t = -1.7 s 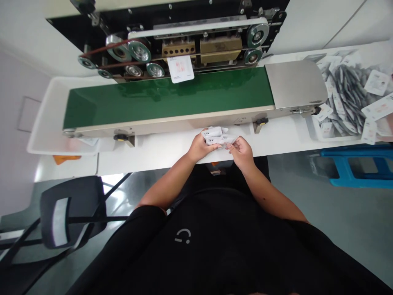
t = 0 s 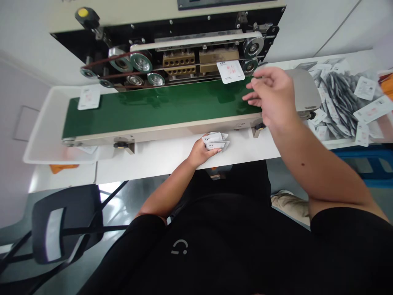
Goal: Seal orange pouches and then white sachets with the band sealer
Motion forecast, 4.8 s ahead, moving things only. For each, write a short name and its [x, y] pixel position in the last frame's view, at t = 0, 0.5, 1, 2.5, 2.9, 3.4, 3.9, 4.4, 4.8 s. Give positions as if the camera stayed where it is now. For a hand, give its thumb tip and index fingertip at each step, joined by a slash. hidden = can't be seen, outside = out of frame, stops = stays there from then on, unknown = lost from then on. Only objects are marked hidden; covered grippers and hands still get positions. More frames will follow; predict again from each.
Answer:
white sachet: hidden hidden [229, 144] [243, 70] stops
white sachet: hidden hidden hidden hidden hidden hidden [261, 115] [267, 69] [245, 69]
right hand: [251, 82]/[252, 82] [219, 153]/[225, 155] [236, 140]/[235, 145] [257, 76]/[263, 72] [224, 147]/[227, 141] [233, 143]/[231, 148] [262, 121]/[265, 117] [272, 80]/[272, 69] [253, 69]/[257, 67]

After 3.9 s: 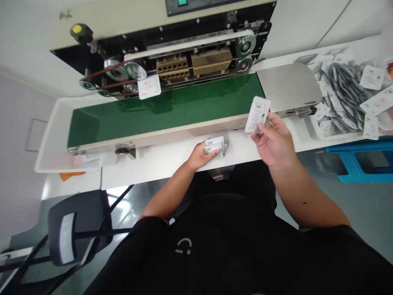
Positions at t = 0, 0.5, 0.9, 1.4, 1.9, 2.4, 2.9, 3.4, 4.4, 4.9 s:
white sachet: [258, 115] [262, 66] [239, 69] [210, 75] [210, 75] [210, 75] [210, 75] [210, 75] hidden hidden
white sachet: hidden hidden hidden hidden hidden [237, 142] [251, 125] [265, 66] [66, 105] [66, 105]
right hand: [259, 121]/[262, 116] [268, 77]/[267, 67] [247, 68]/[251, 66] [226, 145]/[229, 142] [225, 147]/[221, 146] [241, 139]/[243, 138] [255, 128]/[256, 121] [273, 78]/[273, 78] [229, 143]/[230, 139] [226, 148]/[223, 148]

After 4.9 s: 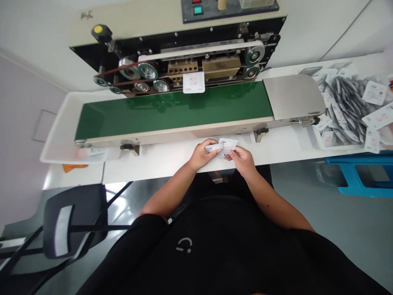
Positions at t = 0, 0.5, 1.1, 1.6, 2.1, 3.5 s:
stack of white sachets: [213, 148] [213, 147] [213, 147] [213, 148] [214, 149] [257, 73]
white sachet: [228, 147] [246, 132] [269, 71] [242, 75] stops
right hand: [228, 150]/[225, 150] [246, 140]/[246, 138] [277, 80]/[278, 78] [261, 76]/[263, 80] [221, 155]/[221, 151] [266, 82]/[267, 78]

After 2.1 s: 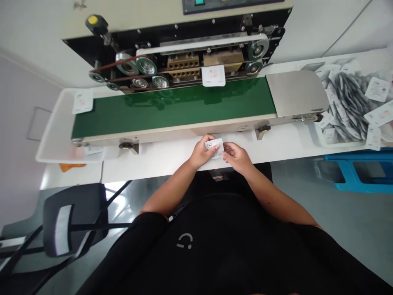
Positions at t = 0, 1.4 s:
stack of white sachets: [215, 147] [260, 69]
right hand: [222, 153]/[222, 149] [270, 78]/[270, 74]

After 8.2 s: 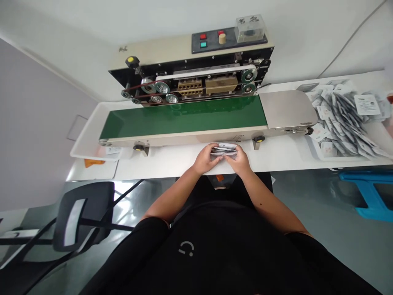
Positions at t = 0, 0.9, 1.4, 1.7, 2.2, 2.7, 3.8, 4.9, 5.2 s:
white sachet: hidden hidden [253, 144] [276, 88] [249, 88] [122, 112] stops
white sachet: hidden hidden hidden hidden hidden hidden hidden [243, 91] [135, 110]
right hand: [224, 156]/[227, 145] [229, 153]/[231, 148] [250, 148]/[256, 138] [276, 97]/[275, 100] [257, 91]/[255, 92] [239, 148]/[240, 145] [231, 157]/[230, 154] [256, 93]/[257, 92] [255, 95]/[253, 96]

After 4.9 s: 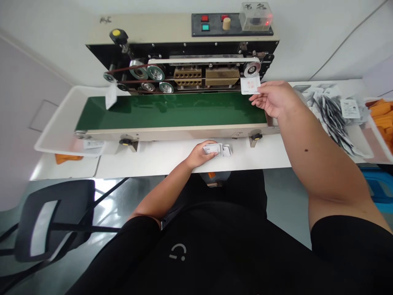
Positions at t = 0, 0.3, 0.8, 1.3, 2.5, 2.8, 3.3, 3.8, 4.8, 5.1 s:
white sachet: [250, 84] [124, 94] [124, 94] [124, 94] [124, 94] [124, 94] hidden hidden hidden hidden
white sachet: hidden hidden hidden hidden hidden [268, 117] [267, 82] [229, 87] stops
white sachet: hidden hidden hidden hidden hidden hidden hidden hidden [241, 145] [249, 122]
right hand: [255, 89]/[257, 89] [258, 91]/[255, 92] [231, 151]/[230, 150] [229, 154]/[227, 150] unknown

